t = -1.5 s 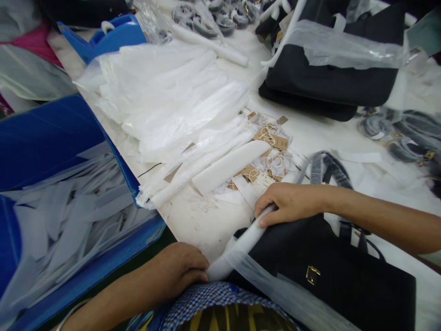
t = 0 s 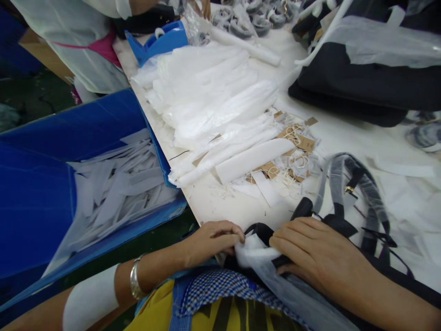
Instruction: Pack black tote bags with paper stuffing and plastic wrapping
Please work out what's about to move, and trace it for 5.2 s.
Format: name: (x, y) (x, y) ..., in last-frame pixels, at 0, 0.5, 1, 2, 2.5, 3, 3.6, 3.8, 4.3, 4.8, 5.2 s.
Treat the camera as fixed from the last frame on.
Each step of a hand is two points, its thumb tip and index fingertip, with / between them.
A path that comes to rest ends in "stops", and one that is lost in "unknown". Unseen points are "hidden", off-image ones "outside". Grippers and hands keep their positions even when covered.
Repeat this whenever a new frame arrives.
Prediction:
black tote bag with plastic band: (338, 308) (341, 313) (327, 316) outside outside (301, 313) (295, 283) (304, 304) (299, 320) (294, 312) (297, 328)
white foam strip: (256, 252) (264, 235) hidden hidden hidden hidden hidden hidden hidden hidden hidden
left hand: (243, 241)/(246, 246) (238, 237)/(245, 233) (269, 256)/(288, 237) (243, 256)/(257, 235) (242, 250)/(256, 232) (370, 260)/(372, 244) (412, 226)/(381, 208) outside/(427, 240) outside/(427, 314) outside/(321, 318) (304, 322)/(314, 323)
right hand: (272, 259)/(269, 244) (283, 262)/(274, 228) (296, 308)/(315, 283) outside (412, 271)/(401, 245) (400, 245)/(389, 228) outside/(437, 242) (429, 255)/(434, 232) (348, 247)/(339, 235) (338, 257)/(322, 237) (367, 267)/(352, 244)

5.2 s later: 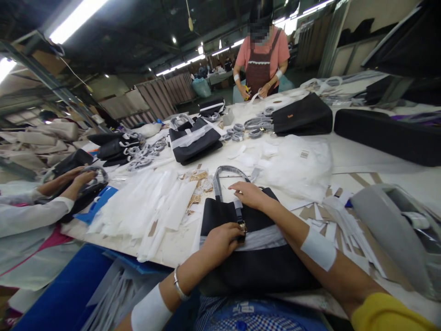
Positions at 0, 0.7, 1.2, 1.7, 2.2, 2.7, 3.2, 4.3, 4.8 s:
black tote bag with plastic band: (248, 248) (250, 246) (248, 246) (246, 249) (245, 247) (246, 249) (246, 237) (245, 232) (244, 231)
left hand: (240, 240)/(248, 236) (244, 241)/(248, 238) (241, 258)/(245, 236) (231, 249)/(241, 244) (243, 262)/(242, 234) (240, 248)/(242, 229) (250, 189)/(251, 185) (238, 194)/(244, 193) (247, 209)/(252, 189)
right hand: (237, 193)/(228, 192) (255, 237)/(256, 237) (267, 245)/(247, 236) (271, 240)/(250, 239) (260, 265)/(244, 239) (242, 225)/(234, 211) (255, 189)/(250, 185) (239, 168)/(244, 166) (237, 164)/(241, 165)

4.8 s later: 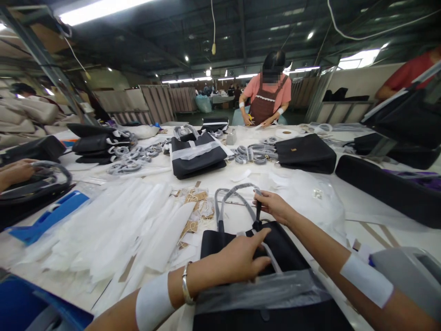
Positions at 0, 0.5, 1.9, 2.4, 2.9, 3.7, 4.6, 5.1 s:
black tote bag with plastic band: (258, 290) (253, 285) (247, 266) (257, 282) (261, 300) (257, 297) (258, 284) (255, 228)
left hand: (270, 262)/(273, 232) (226, 200)/(225, 191) (230, 180)/(231, 182) (240, 178)/(239, 172) (245, 219)/(243, 199) (255, 219)/(257, 223) (252, 220)/(257, 224) (252, 222)/(255, 225)
right hand: (252, 195)/(254, 195) (252, 200)/(250, 198) (253, 201)/(249, 195) (260, 200)/(254, 195) (256, 208)/(243, 203) (256, 203)/(246, 201) (269, 188)/(264, 185) (245, 162)/(245, 159)

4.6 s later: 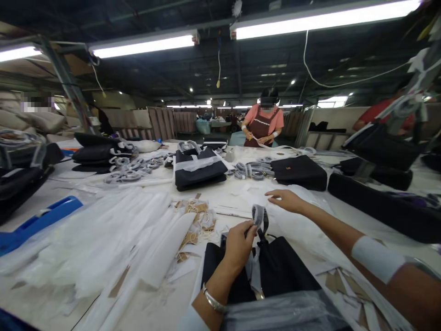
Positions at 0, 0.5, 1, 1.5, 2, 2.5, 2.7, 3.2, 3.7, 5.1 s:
black tote bag with plastic band: (265, 296) (258, 238) (259, 256) (260, 281) (257, 303) (264, 304) (265, 304) (267, 308) (265, 302) (268, 313)
coiled strap wrapped in plastic: (240, 171) (241, 169) (242, 165) (262, 200) (257, 214) (264, 213) (265, 213) (267, 210) (263, 214) (256, 214)
right hand: (269, 199)/(264, 197) (244, 177)/(244, 174) (244, 172)/(245, 173) (263, 204)/(257, 199) (249, 226)/(248, 218) (261, 221)/(253, 218) (261, 222)/(254, 216) (264, 221)/(259, 215) (287, 236)/(281, 232) (276, 233)/(274, 235)

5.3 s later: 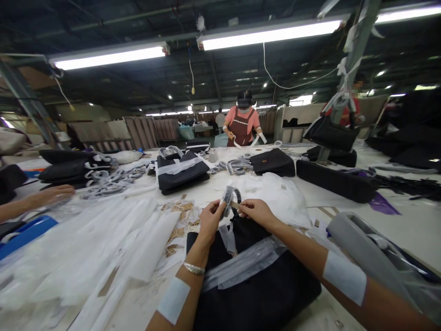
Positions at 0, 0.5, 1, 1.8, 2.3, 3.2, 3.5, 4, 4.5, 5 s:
coiled strap wrapped in plastic: (232, 197) (234, 197) (236, 199) (234, 198) (235, 199) (239, 198) (239, 198) (243, 196) (238, 197) (236, 198)
white and brown paper strip: (236, 206) (225, 200) (226, 207) (230, 208) (230, 208) (232, 206) (233, 205) (236, 202) (234, 203) (230, 205)
left hand: (226, 202)/(225, 200) (228, 206)/(227, 202) (231, 208)/(224, 199) (229, 205)/(225, 201) (231, 207)/(229, 205) (230, 206)/(231, 200) (230, 206)/(230, 201) (235, 211)/(234, 197) (233, 207)/(232, 197) (232, 208)/(225, 200)
right hand: (237, 207)/(237, 210) (231, 206)/(226, 207) (233, 208)/(228, 209) (235, 208)/(230, 206) (231, 209)/(228, 206) (233, 206)/(234, 206) (233, 208)/(234, 206) (236, 205)/(237, 205) (238, 204)/(234, 201) (252, 210)/(248, 203)

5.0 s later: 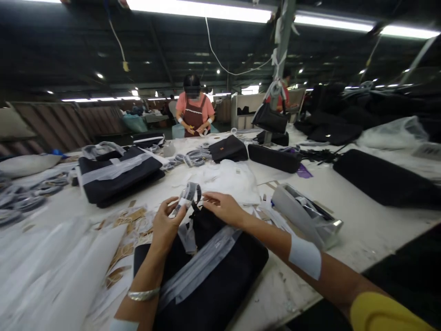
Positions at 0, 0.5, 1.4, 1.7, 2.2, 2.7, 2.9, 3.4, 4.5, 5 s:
coiled strap wrapped in plastic: (191, 194) (196, 195) (195, 195) (194, 196) (188, 195) (189, 195) (188, 195) (183, 197) (161, 206) (161, 206)
piece of clear tape: hidden hidden (336, 254) (245, 216) (191, 198) (203, 192) (190, 195) hidden hidden hidden
left hand: (187, 206)/(180, 198) (194, 207)/(187, 201) (193, 207)/(186, 201) (192, 208)/(187, 201) (189, 208)/(182, 200) (187, 206)/(181, 198) (188, 207)/(181, 198) (178, 200)/(172, 192) (145, 221)/(140, 223) (140, 216)/(135, 217)
right hand: (206, 203)/(203, 197) (323, 211)/(324, 218) (332, 248)/(332, 249) (248, 221)/(246, 216) (188, 205)/(194, 187) (202, 204)/(204, 182) (199, 205)/(188, 198) (189, 191)/(175, 182) (170, 207)/(165, 202) (171, 209)/(165, 205)

